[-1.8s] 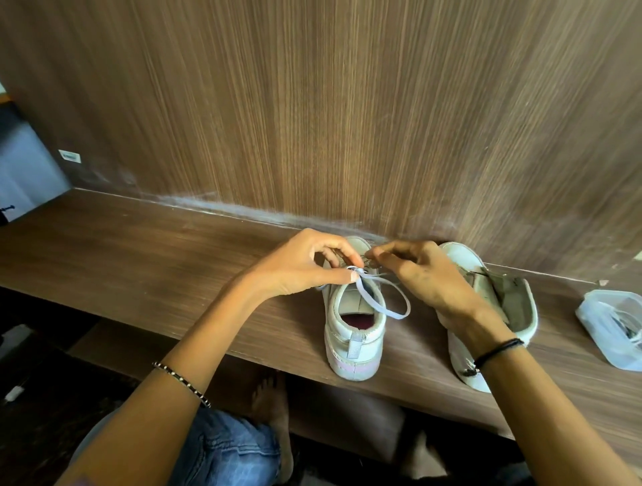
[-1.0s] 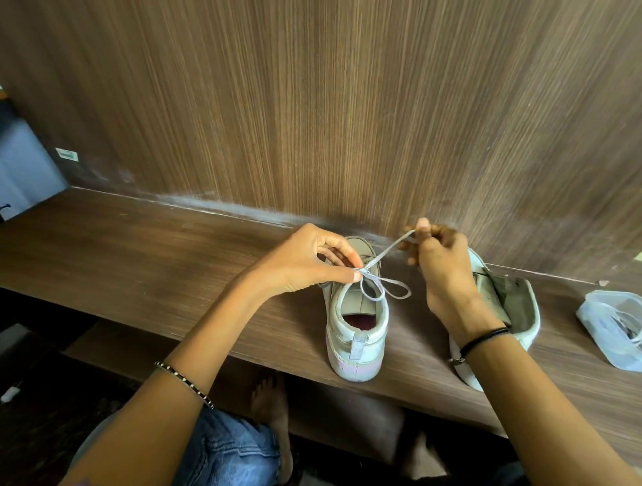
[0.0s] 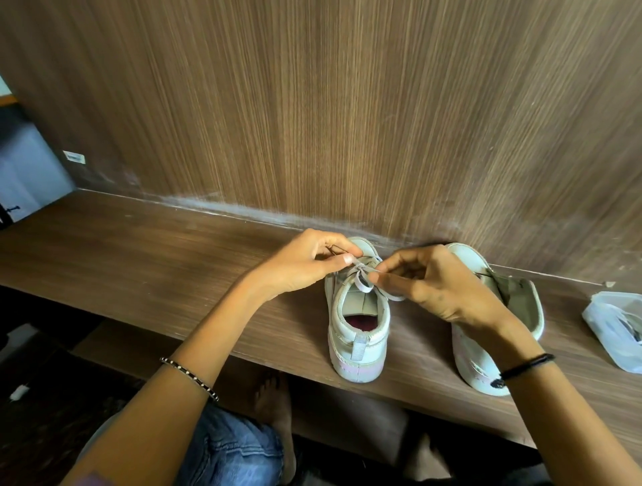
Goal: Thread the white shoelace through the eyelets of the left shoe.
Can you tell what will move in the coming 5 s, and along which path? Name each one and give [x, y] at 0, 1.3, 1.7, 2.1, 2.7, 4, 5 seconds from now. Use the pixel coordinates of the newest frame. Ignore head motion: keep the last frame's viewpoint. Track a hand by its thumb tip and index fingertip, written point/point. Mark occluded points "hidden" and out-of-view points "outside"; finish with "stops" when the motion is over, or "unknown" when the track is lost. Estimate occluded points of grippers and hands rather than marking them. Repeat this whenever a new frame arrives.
left hand: [350, 257]/[360, 254] [344, 246]/[348, 237] [352, 254]/[357, 220] [356, 251]/[361, 221] [343, 231]/[340, 216] [365, 276]/[365, 271] [363, 276]/[362, 269]
right hand: [368, 278]/[373, 282] [374, 237]/[365, 254] [365, 215]/[359, 216] [383, 205]/[377, 215] [387, 242]/[385, 244] [375, 265]/[367, 253] [374, 244]/[382, 229]

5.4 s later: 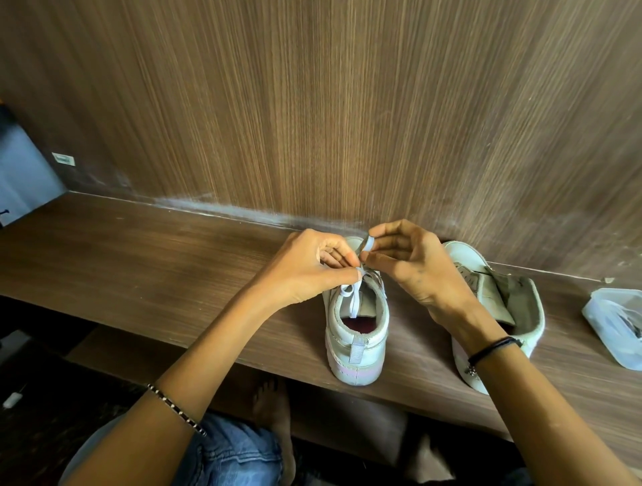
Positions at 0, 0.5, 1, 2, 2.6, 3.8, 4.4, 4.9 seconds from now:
left hand: [358, 277]/[358, 269] [359, 277]/[359, 269] [358, 276]/[357, 269] [360, 270]/[360, 267] [345, 267]/[357, 264] [337, 259]/[344, 260] [354, 261]/[366, 254] [346, 254]/[344, 260]
right hand: [363, 257]/[371, 237] [364, 266]/[360, 250] [367, 265]/[357, 248] [365, 268]/[363, 265] [362, 279]/[367, 271] [412, 245]/[409, 255] [372, 271]/[365, 272] [377, 252]/[373, 261]

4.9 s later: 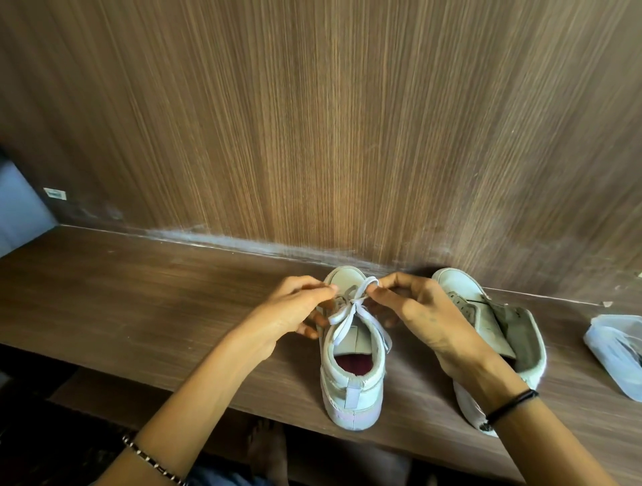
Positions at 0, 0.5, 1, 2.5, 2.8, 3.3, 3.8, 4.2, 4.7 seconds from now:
left hand: [340, 288]/[338, 293] [347, 316]/[348, 303] [325, 294]/[337, 302] [356, 281]/[346, 304] [359, 289]/[351, 300] [344, 287]/[348, 297] [351, 286]/[340, 291] [352, 287]/[353, 297] [343, 287]/[340, 298]
right hand: [371, 285]/[367, 295] [372, 287]/[367, 297] [375, 289]/[370, 296] [346, 324]/[359, 328] [349, 329]/[366, 333] [352, 332]/[376, 339] [368, 314]/[375, 311] [367, 304]/[374, 316] [362, 325]/[367, 339]

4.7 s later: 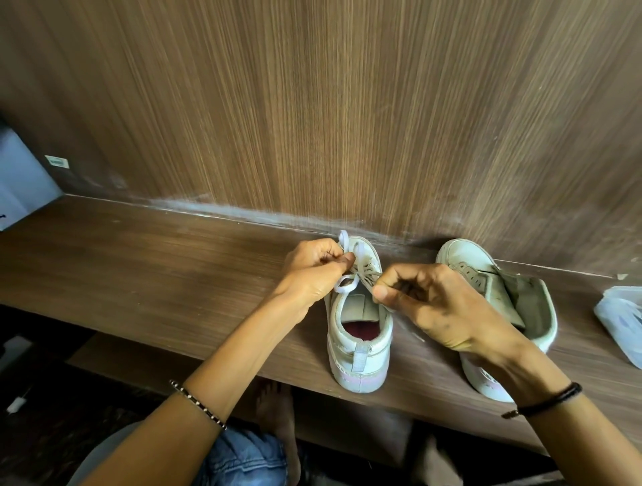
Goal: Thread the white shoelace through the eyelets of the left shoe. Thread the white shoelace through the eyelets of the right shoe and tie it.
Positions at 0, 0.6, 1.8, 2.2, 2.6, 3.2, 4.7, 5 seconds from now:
white high-top sneaker: [359, 322] [359, 322] [314, 301] [306, 298] [304, 290] stops
white high-top sneaker: [504, 313] [504, 313] [504, 313] [504, 313] [504, 313] [504, 331] [510, 344] [510, 344]
white shoelace: [354, 273] [362, 277] [318, 262] [309, 266] [303, 259] stops
white shoelace: [638, 321] [638, 321] [638, 321] [638, 321] [638, 321] [638, 321] [628, 313] [638, 290]
left hand: [351, 256]/[347, 267] [363, 248]/[357, 267] [300, 290]/[288, 286] [316, 246]/[295, 239] [413, 246]/[411, 251] [500, 286]/[465, 276] [608, 291]/[608, 291] [599, 278]/[607, 269]
right hand: [371, 292]/[375, 306] [404, 253]/[398, 276] [318, 287]/[337, 298] [315, 281]/[340, 301] [414, 289]/[408, 286] [527, 278]/[536, 274] outside outside

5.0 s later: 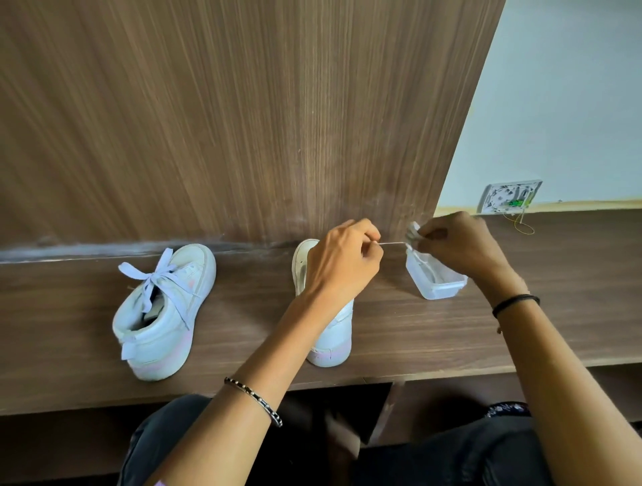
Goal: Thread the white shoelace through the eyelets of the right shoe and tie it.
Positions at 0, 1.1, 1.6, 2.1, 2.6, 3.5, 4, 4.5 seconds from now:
white high-top sneaker: [325, 311] [325, 311] [325, 311] [325, 311] [322, 304] [311, 304] stops
white shoelace: [418, 246] [335, 253] [359, 291] [364, 304] [372, 307] [366, 305] stops
left hand: [371, 242]/[377, 234] [258, 202]/[265, 227] [296, 201]/[289, 233] [302, 229]/[299, 249] [323, 263]/[305, 275] [300, 255]/[297, 252] [287, 261]/[298, 259] [296, 252]/[290, 257]
right hand: [412, 240]/[422, 247] [347, 206]/[352, 220] [309, 208]/[314, 236] [298, 219]/[292, 245] [311, 241]/[308, 244] [319, 254]/[319, 258] [319, 254]/[315, 259] [307, 253]/[306, 257]

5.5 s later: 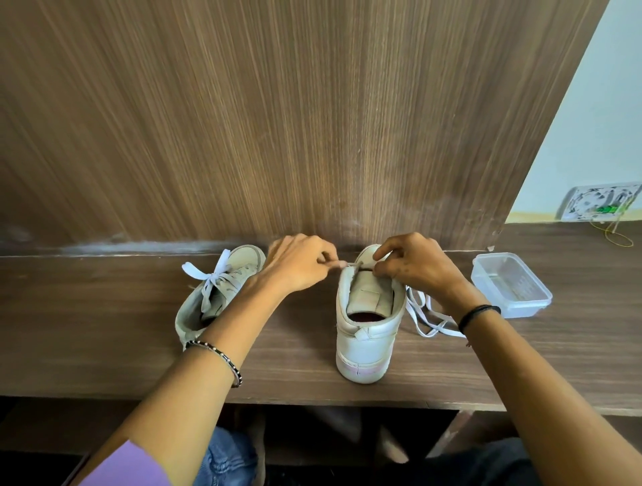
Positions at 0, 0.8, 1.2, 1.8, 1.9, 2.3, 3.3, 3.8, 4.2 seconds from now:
white shoelace: [425, 314] [427, 315] [334, 244] [339, 242] [335, 241] [314, 244] [328, 255] [339, 222] [377, 260]
left hand: [342, 258]/[332, 263] [343, 253]/[341, 256] [298, 190]/[296, 201] [316, 210]/[319, 223] [303, 206]/[307, 218] [290, 192]/[286, 204] [308, 235]/[316, 234] [328, 203]/[331, 223] [388, 213]/[389, 229]
right hand: [379, 269]/[376, 261] [377, 254]/[377, 253] [384, 244]/[382, 255] [385, 244]/[385, 258] [384, 246]/[384, 258] [390, 231]/[385, 231] [398, 219]/[395, 227] [392, 232]/[389, 234] [376, 231]/[374, 232]

